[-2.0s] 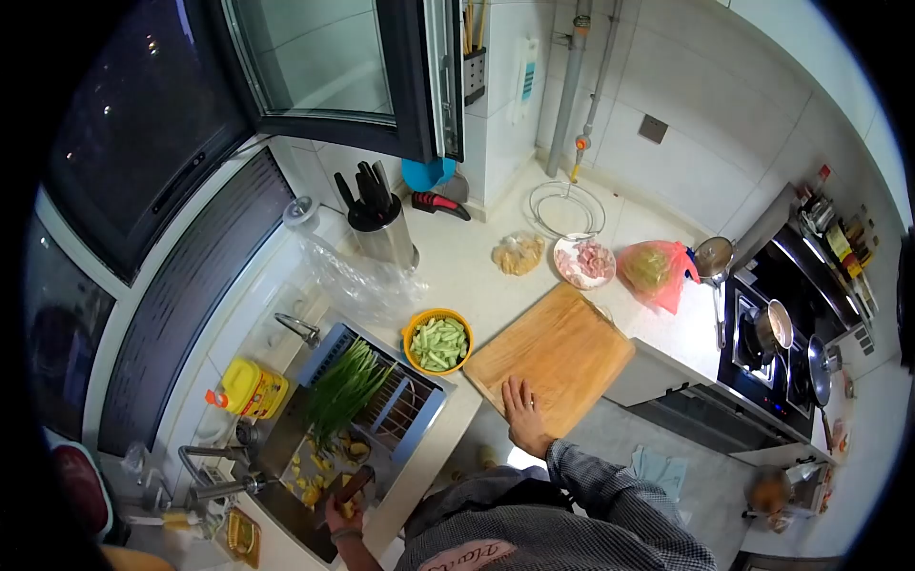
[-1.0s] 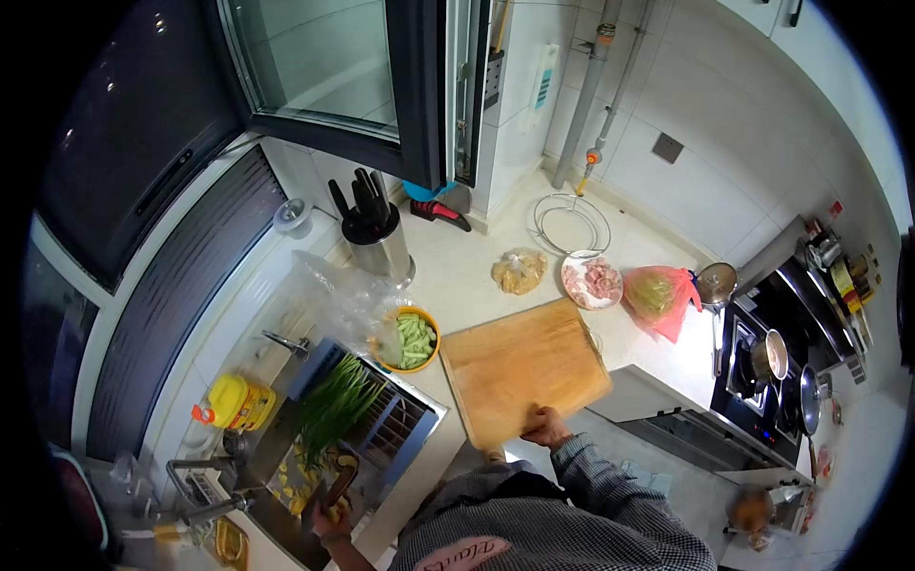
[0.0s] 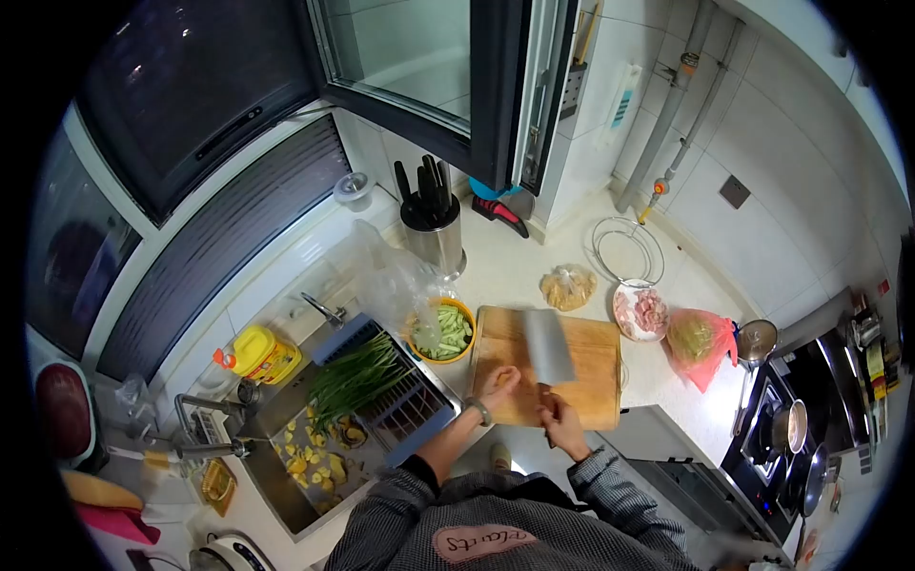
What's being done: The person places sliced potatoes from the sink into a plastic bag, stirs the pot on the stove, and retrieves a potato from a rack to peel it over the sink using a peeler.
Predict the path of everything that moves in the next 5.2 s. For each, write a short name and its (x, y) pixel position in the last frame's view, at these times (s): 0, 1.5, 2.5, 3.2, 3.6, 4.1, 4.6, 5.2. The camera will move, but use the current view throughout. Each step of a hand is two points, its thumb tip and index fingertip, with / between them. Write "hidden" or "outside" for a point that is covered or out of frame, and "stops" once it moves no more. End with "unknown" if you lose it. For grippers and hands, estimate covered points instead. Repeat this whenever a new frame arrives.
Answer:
cleaver with wooden handle: (548, 353) (577, 354) stops
clear plastic bag: (393, 283) (345, 235) (350, 465) (322, 468) (304, 470) (289, 476) (280, 497) (295, 495)
yellow potato peels: (313, 460) (313, 460) (313, 460) (324, 458) (321, 467) (296, 475) (241, 488) (285, 480)
left hand: (516, 376)/(512, 370) (286, 164)/(295, 162) (289, 463)/(293, 457) (332, 442)/(322, 427) (315, 465)/(314, 450) (307, 464)/(306, 460) (245, 460)/(261, 461) (243, 479)/(261, 485)
right hand: (542, 408)/(542, 398) (483, 361)/(481, 358) (360, 487)/(371, 451) (298, 490)/(315, 475) (286, 481)/(296, 468) (283, 487)/(285, 473) (276, 492)/(274, 484) (296, 479)/(294, 473)

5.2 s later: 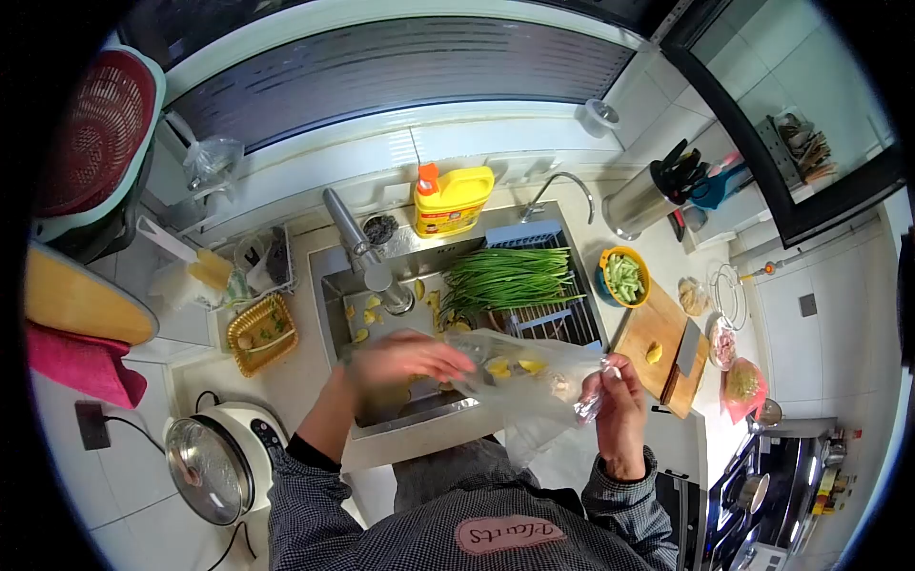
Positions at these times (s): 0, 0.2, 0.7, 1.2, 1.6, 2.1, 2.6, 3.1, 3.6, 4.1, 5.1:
clear plastic bag: (533, 390) (515, 383) (507, 364) (506, 366) (505, 379) (519, 393) (508, 371) (514, 361) (519, 360) (518, 363) (515, 372)
yellow potato peels: (512, 367) (501, 357) (486, 342) (484, 350) (491, 359) (508, 367) (489, 345) (507, 332) (512, 331) (510, 333) (501, 363)
left hand: (445, 351)/(463, 366) (408, 345)/(402, 340) (437, 377)/(436, 351) (419, 373)/(415, 356) (444, 391)/(451, 364) (507, 359)/(511, 366) (385, 326)/(388, 330) (427, 308)/(415, 286) (464, 310)/(464, 287) (468, 348)/(469, 324) (486, 370)/(488, 353)
right hand: (611, 370)/(606, 362) (604, 356)/(597, 350) (599, 354)/(593, 350) (591, 357)/(585, 351) (564, 361)/(560, 355) (582, 366)/(576, 361) (597, 359)/(593, 355) (607, 369)/(604, 366) (605, 378)/(601, 373) (603, 379)/(601, 377) (565, 360)/(535, 364)

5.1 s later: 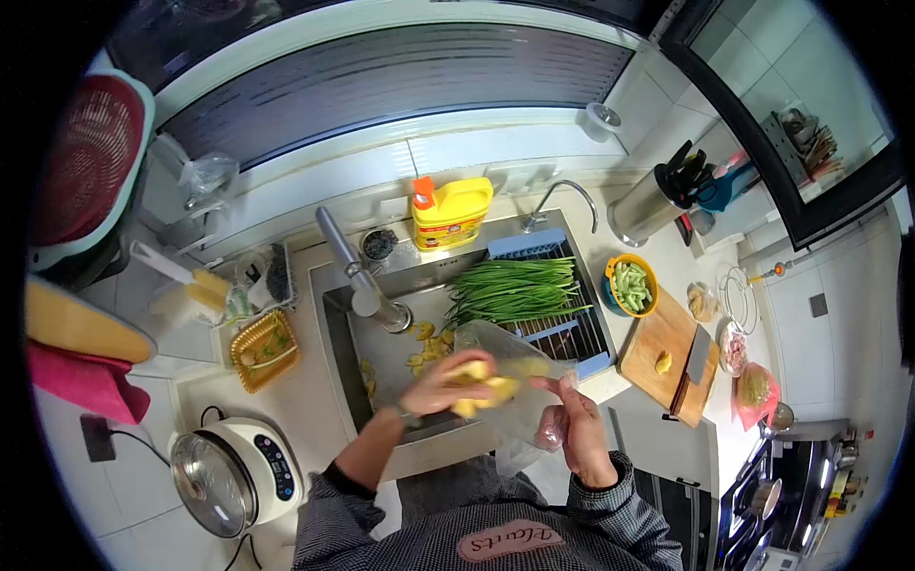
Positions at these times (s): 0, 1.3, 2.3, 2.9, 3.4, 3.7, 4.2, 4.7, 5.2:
yellow potato peels: (500, 383) (501, 365) (506, 386) (536, 395) (508, 378) (506, 379) (508, 388) (517, 397) (515, 391)
left hand: (486, 390)/(488, 371) (463, 377)/(459, 350) (429, 378)/(435, 376) (532, 407)/(534, 396) (403, 359)/(404, 355) (428, 407)/(426, 395) (436, 412)/(438, 409) (483, 373)/(498, 369) (430, 384)/(433, 395)
right hand: (567, 380)/(536, 384) (623, 387)/(592, 389) (613, 384)/(583, 382) (607, 384)/(576, 381) (612, 381)/(584, 381) (611, 385)/(584, 387) (605, 388)/(577, 386) (601, 387)/(574, 383) (610, 387)/(580, 385)

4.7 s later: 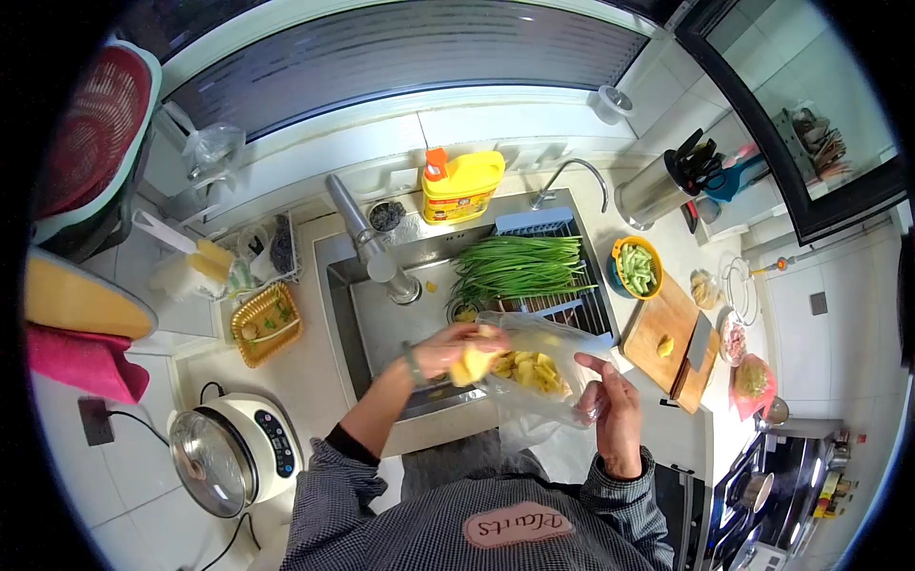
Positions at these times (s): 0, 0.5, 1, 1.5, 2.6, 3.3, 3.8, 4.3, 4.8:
clear plastic bag: (540, 374) (537, 371) (532, 366) (541, 373) (578, 388) stops
yellow potato peels: (526, 371) (525, 365) (519, 356) (526, 363) (534, 347) (533, 352) (533, 346) (542, 365) (546, 375)
left hand: (492, 346)/(506, 343) (435, 358)/(438, 369) (414, 395)/(408, 386) (431, 372)/(424, 372) (433, 305)/(435, 283) (487, 370)/(500, 365) (432, 376)/(440, 364) (466, 383)/(460, 385) (456, 359)/(456, 370)
right hand: (611, 364)/(583, 359) (620, 364)/(589, 361) (622, 364)/(592, 363) (623, 369)/(594, 366) (704, 395)/(676, 390) (705, 403)/(677, 402) (700, 390)/(672, 388) (694, 388)/(665, 384) (683, 385)/(655, 380)

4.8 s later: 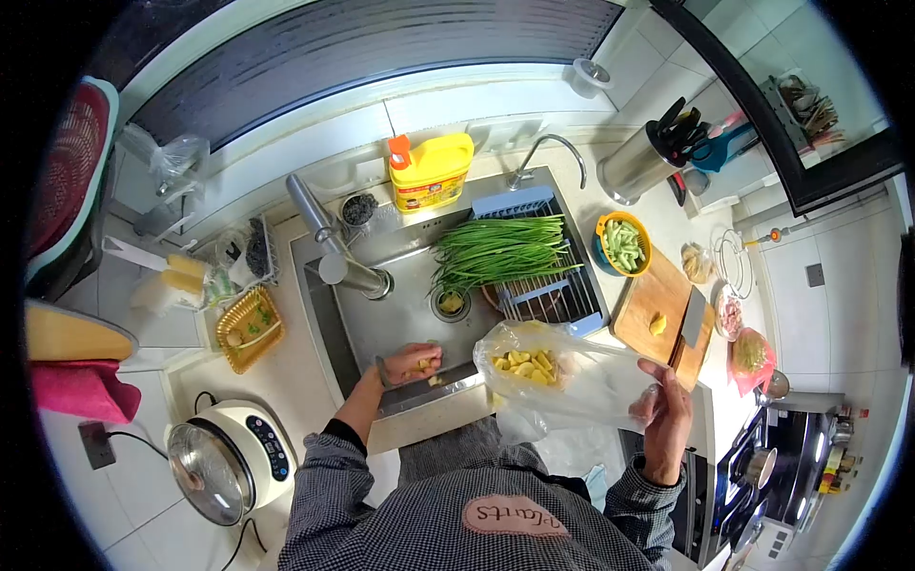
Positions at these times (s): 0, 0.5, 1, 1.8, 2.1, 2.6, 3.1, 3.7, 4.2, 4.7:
clear plastic bag: (555, 380) (557, 383) (545, 370) (547, 366) (547, 369) (546, 368) (549, 376) (540, 371) (536, 369) (545, 370)
yellow potato peels: (526, 365) (548, 379) (520, 355) (519, 353) (519, 355) (521, 357) (538, 356) (512, 355) (518, 356) (533, 357)
left hand: (439, 351)/(439, 362) (560, 365)/(563, 352) (401, 362)/(400, 366) (449, 367)/(445, 369) (460, 381)/(453, 376) (427, 332)/(429, 350) (529, 365)/(528, 356) (413, 382)/(415, 380) (432, 392)/(434, 384) (503, 349)/(516, 332)
right hand: (674, 370)/(643, 365) (664, 367)/(631, 364) (665, 358)/(634, 358) (667, 363)/(638, 366) (665, 363)/(636, 363) (662, 361)/(633, 360) (658, 362)/(629, 362) (655, 364)/(629, 362) stops

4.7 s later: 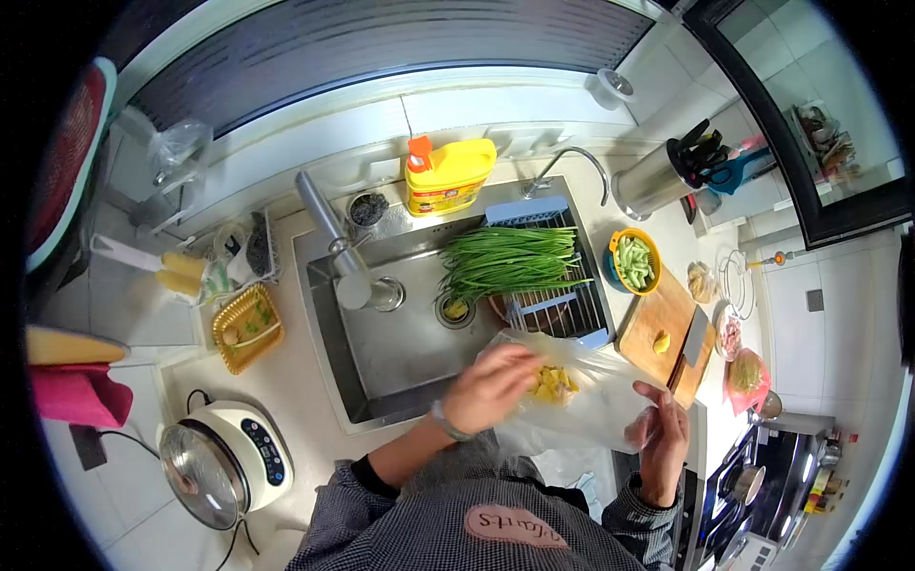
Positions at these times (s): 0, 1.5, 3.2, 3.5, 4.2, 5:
clear plastic bag: (562, 395) (572, 404) (572, 411) (578, 409) stops
yellow potato peels: (550, 381) (572, 402) (589, 386) (598, 383) (573, 380) (569, 370)
metal sink strainer: (455, 308) (509, 393) (537, 403) (558, 415) (447, 361) (465, 309)
left hand: (520, 372)/(535, 356) (488, 431)/(499, 419) (533, 420)/(535, 370) (537, 426)/(550, 376) (433, 372)/(428, 329) (455, 342)/(444, 321)
right hand: (671, 391)/(638, 388) (648, 404)/(612, 397) (638, 426)/(603, 418) (642, 428)/(605, 419) (669, 442)/(636, 436) (672, 466)/(644, 461)

